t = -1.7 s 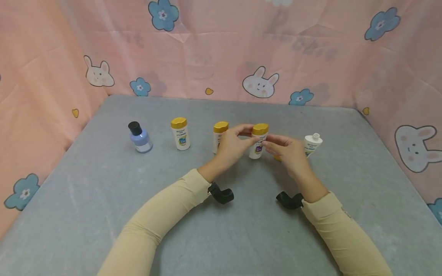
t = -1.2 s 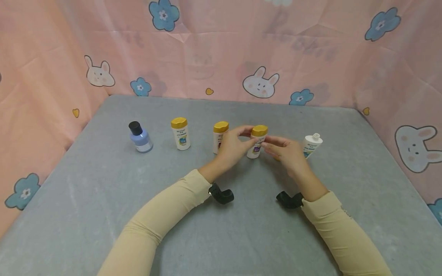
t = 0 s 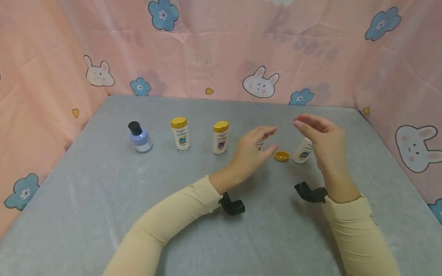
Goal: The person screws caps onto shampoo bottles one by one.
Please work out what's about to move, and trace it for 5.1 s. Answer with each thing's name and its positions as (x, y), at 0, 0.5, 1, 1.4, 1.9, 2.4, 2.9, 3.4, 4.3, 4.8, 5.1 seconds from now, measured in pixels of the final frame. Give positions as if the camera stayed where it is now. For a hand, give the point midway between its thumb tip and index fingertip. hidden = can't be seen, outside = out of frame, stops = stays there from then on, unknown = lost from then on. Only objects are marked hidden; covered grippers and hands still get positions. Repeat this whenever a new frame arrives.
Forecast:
white shampoo bottle with blue label: (304, 150) (304, 150) (304, 150) (311, 148) (310, 148) (310, 147) (292, 153) (254, 163) (254, 163) (251, 163) (250, 164)
yellow bottle cap: (282, 156) (282, 156) (282, 156) (284, 156) (283, 156) (287, 160) (259, 156) (228, 152) (222, 144) (223, 143) (225, 145)
left hand: (283, 138) (297, 149) (296, 153) (293, 154) (291, 156) (295, 159) (268, 157) (237, 153) (229, 143) stops
right hand: (302, 118) (329, 116) (319, 134) (308, 144) (306, 146) (305, 145) (288, 150) (252, 159) (248, 158) stops

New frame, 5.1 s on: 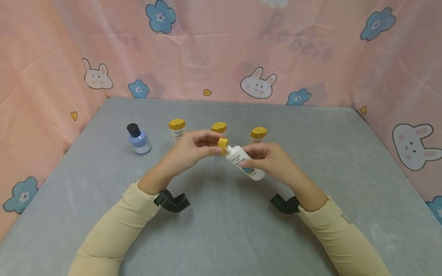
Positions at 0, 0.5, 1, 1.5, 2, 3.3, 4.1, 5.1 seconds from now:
yellow bottle cap: (222, 146) (227, 150) stops

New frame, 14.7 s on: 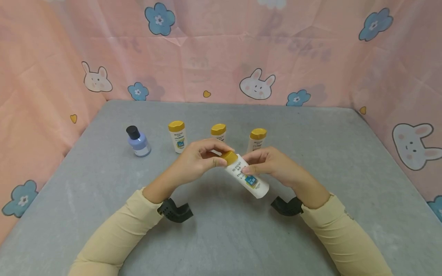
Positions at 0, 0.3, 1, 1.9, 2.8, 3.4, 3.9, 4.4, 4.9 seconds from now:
white shampoo bottle with blue label: (247, 176) (248, 167) stops
yellow bottle cap: (229, 158) (230, 150) (227, 152) (228, 148) stops
left hand: (236, 157) (235, 148) stops

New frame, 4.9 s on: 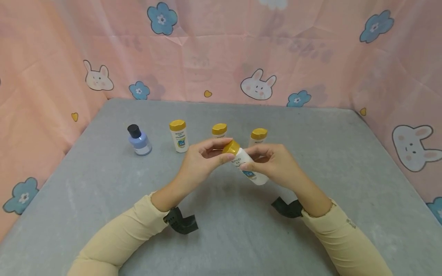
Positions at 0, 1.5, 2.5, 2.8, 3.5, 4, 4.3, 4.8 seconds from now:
white shampoo bottle with blue label: (249, 167) (247, 168) (248, 168) (248, 169) (248, 170) (248, 174) (248, 174) (266, 158)
yellow bottle cap: (232, 148) (231, 148) (232, 149) (232, 149) (232, 151) (234, 154) (234, 154) (255, 135)
left hand: (239, 148) (238, 149) (238, 150) (238, 150) (239, 151) (240, 153) (240, 153) (259, 136)
right hand: (246, 161) (245, 161) (246, 161) (245, 161) (246, 163) (247, 166) (248, 166) (267, 148)

